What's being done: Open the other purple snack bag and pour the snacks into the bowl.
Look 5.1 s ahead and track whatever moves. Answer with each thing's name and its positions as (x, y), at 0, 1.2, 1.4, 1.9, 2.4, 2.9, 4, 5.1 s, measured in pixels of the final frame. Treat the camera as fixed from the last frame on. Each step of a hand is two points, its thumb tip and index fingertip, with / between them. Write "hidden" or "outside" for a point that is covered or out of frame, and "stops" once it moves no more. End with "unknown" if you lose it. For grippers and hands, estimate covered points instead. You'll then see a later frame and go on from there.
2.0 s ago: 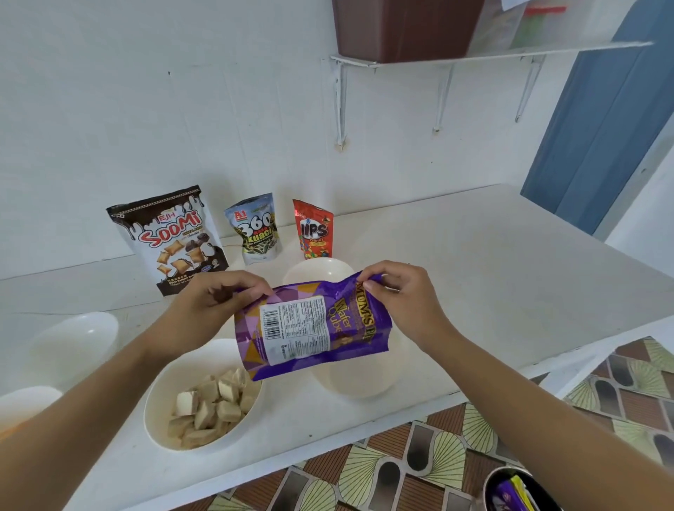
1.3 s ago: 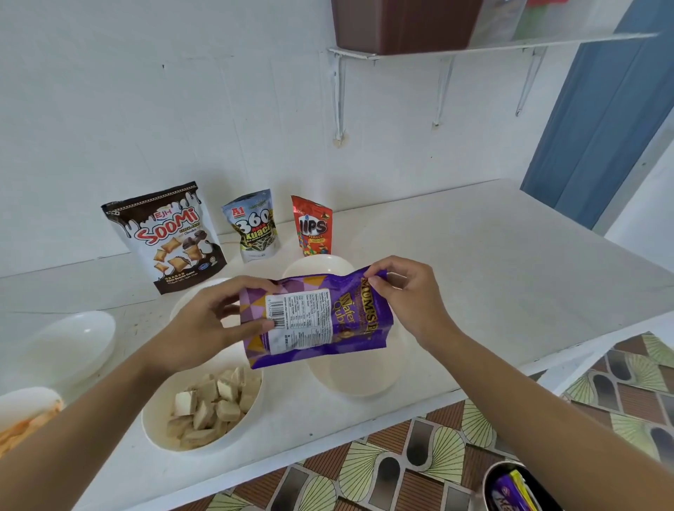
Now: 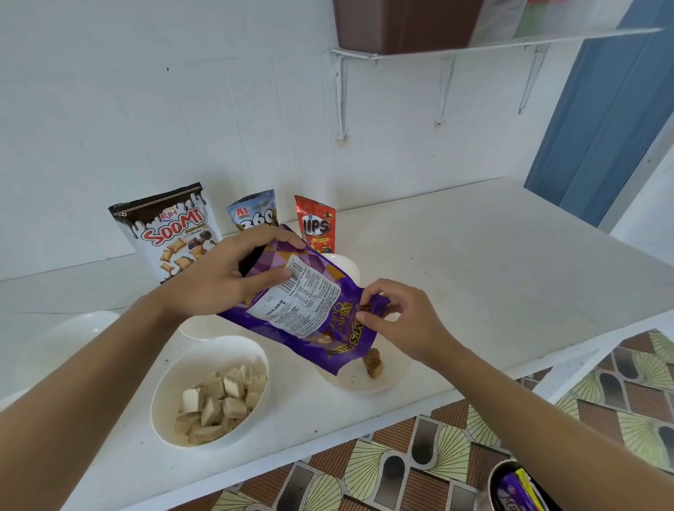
purple Mum's Bake snack bag: (305, 303) (323, 294) (324, 297) (327, 293) (337, 292) (342, 290) (359, 283) (354, 277)
left hand: (288, 270)/(302, 246) (326, 258)/(328, 237) (334, 267)/(332, 246) (343, 259)/(345, 237) (360, 271)/(367, 234) (308, 274)/(308, 261) (349, 240)/(351, 241) (344, 236)/(338, 219)
right hand: (358, 312)/(363, 302) (358, 311)/(369, 300) (355, 322)/(365, 307) (357, 315)/(371, 301) (354, 315)/(377, 304) (358, 308)/(378, 297) (373, 284)/(397, 279) (374, 280)/(395, 266)

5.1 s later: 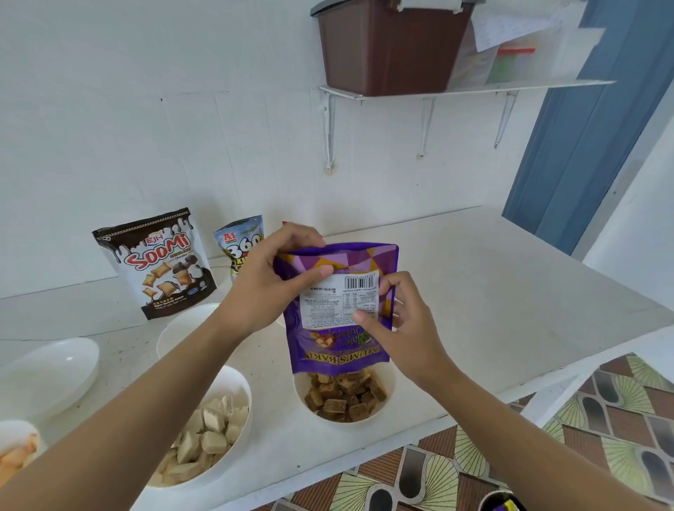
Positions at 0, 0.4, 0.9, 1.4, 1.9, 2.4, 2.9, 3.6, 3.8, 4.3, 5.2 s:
purple Mum's Bake snack bag: (338, 307) (336, 299) (339, 302) (335, 300) (331, 289) (326, 305) (310, 308) (309, 318) (308, 313) (324, 299) (570, 368)
left hand: (328, 267)/(323, 250) (319, 260)/(304, 235) (307, 263)/(301, 241) (305, 264)/(303, 243) (296, 262)/(308, 249) (289, 283)/(297, 280) (260, 296)/(267, 291) (257, 275)/(261, 283) (247, 276)/(253, 273) (280, 278)/(269, 250) (547, 312)/(580, 307)
right hand: (358, 309)/(378, 296) (358, 296)/(378, 284) (361, 294)/(382, 281) (361, 293)/(377, 282) (359, 293)/(370, 273) (358, 301)/(366, 288) (356, 312)/(381, 289) (354, 294)/(365, 282) (348, 290)/(368, 269) (357, 272)/(362, 266) (630, 340)/(656, 338)

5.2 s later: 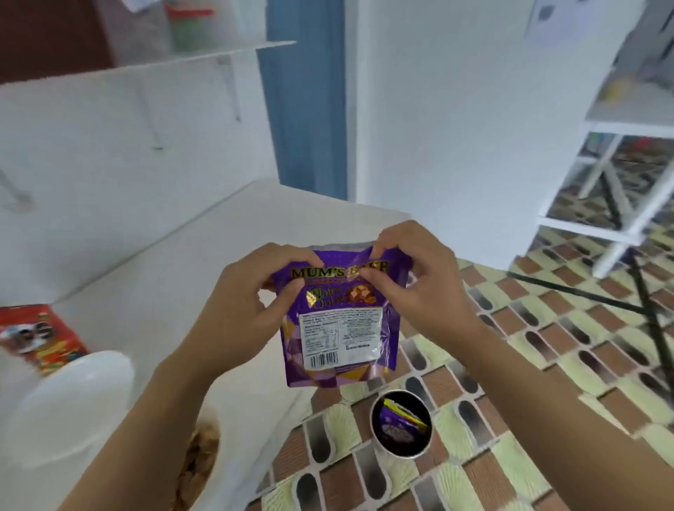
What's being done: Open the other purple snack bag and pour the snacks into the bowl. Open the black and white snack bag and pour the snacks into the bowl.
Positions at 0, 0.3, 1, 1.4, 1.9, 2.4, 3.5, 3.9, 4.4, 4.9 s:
purple Mum's Bake snack bag: (340, 316) (441, 309) (411, 399) (410, 406) (400, 410) (400, 410) hidden hidden hidden hidden
left hand: (302, 281)/(319, 264) (406, 278)/(424, 273) (396, 385)/(406, 382) (406, 395)/(409, 394) (452, 270)/(446, 278) (234, 273)/(230, 271) outside outside unknown
right hand: (364, 271)/(376, 261) (468, 280)/(468, 276) (432, 392)/(427, 389) (421, 401)/(419, 399) (449, 272)/(452, 275) (273, 245)/(278, 245) outside outside unknown

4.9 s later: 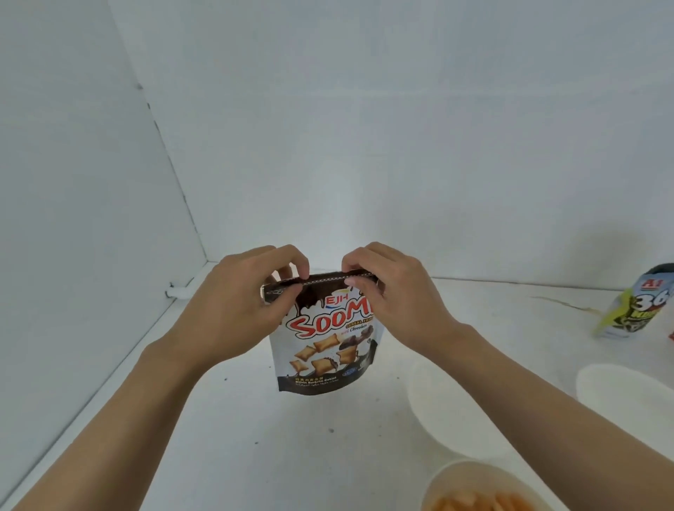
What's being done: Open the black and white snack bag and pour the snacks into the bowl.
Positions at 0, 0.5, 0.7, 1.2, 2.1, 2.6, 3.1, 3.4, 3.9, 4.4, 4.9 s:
black and white Soomi snack bag: (325, 335) (309, 385) (316, 387) (322, 388) (320, 392) (321, 397) (320, 398) (321, 399) (325, 399) (319, 400) (315, 400)
left hand: (300, 283)/(306, 279) (298, 332)/(298, 340) (304, 332)/(306, 343) (319, 329)/(320, 347) (319, 329)/(322, 341) (317, 342)/(324, 346) (316, 341)/(318, 348) (331, 353)/(323, 356) (323, 347)/(324, 352) (318, 351)/(322, 363) (313, 352)/(310, 370)
right hand: (352, 273)/(348, 271) (324, 324)/(320, 318) (321, 334)/(313, 316) (336, 335)/(328, 319) (334, 324)/(332, 324) (332, 336)/(328, 323) (320, 340)/(323, 342) (319, 318)/(314, 346) (316, 325)/(318, 336) (314, 332)/(310, 342) (308, 344)/(304, 347)

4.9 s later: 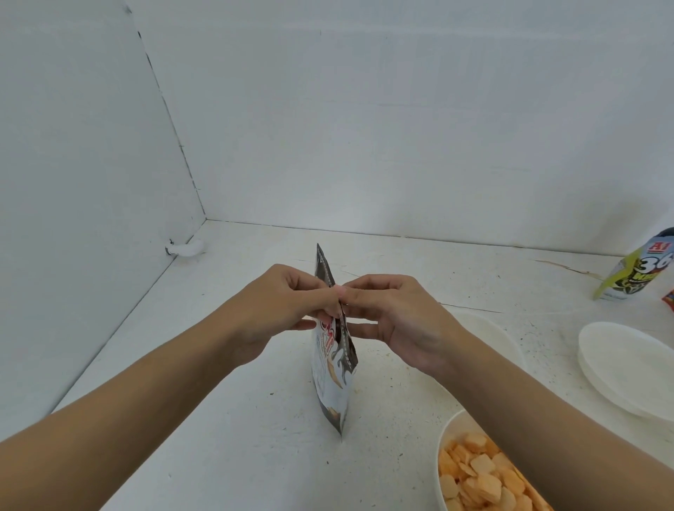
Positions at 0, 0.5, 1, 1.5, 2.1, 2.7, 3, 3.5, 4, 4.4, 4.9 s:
black and white Soomi snack bag: (334, 352) (347, 358) (340, 361) (351, 361) (370, 366) (364, 356) (360, 359) (351, 372) (359, 338) (359, 333) (360, 322)
left hand: (341, 302)/(338, 320) (337, 304)/(340, 317) (349, 310)/(339, 329) (355, 306)/(337, 325) (366, 319)/(367, 331) (358, 307)/(370, 293) (360, 303)/(367, 302) (359, 310)/(372, 312) (330, 290)/(349, 296) (328, 276)/(333, 278) (341, 281)/(340, 283)
right hand: (337, 294)/(332, 297) (349, 298)/(348, 304) (351, 303)/(344, 312) (361, 296)/(355, 307) (370, 306)/(368, 303) (375, 287)/(372, 292) (372, 294)/(369, 297) (376, 302)/(369, 305) (390, 291)/(380, 293) (396, 291)/(397, 296) (387, 291)/(386, 293)

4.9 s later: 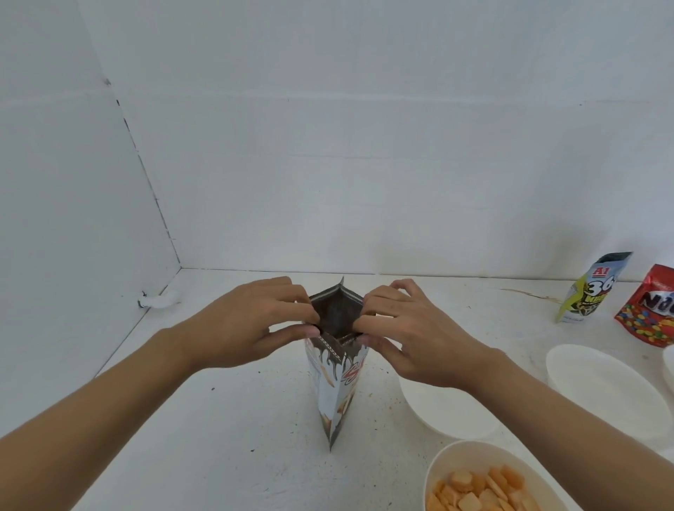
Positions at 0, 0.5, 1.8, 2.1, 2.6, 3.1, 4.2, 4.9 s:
black and white Soomi snack bag: (337, 367) (339, 361) (326, 324) (354, 324) (389, 336) (388, 342) (413, 341) (427, 334)
left hand: (317, 327)/(316, 328) (299, 330)/(305, 327) (276, 316)/(283, 315) (289, 312)/(289, 313) (312, 335)/(309, 316) (318, 304)/(329, 299) (397, 289)/(397, 274) (421, 282)/(420, 265)
right hand: (361, 333)/(361, 335) (360, 331)/(338, 318) (346, 250)/(344, 251) (394, 251)/(394, 255) (454, 261)/(455, 270) (460, 299)/(463, 300) (487, 324)/(483, 333) (479, 330)/(481, 333)

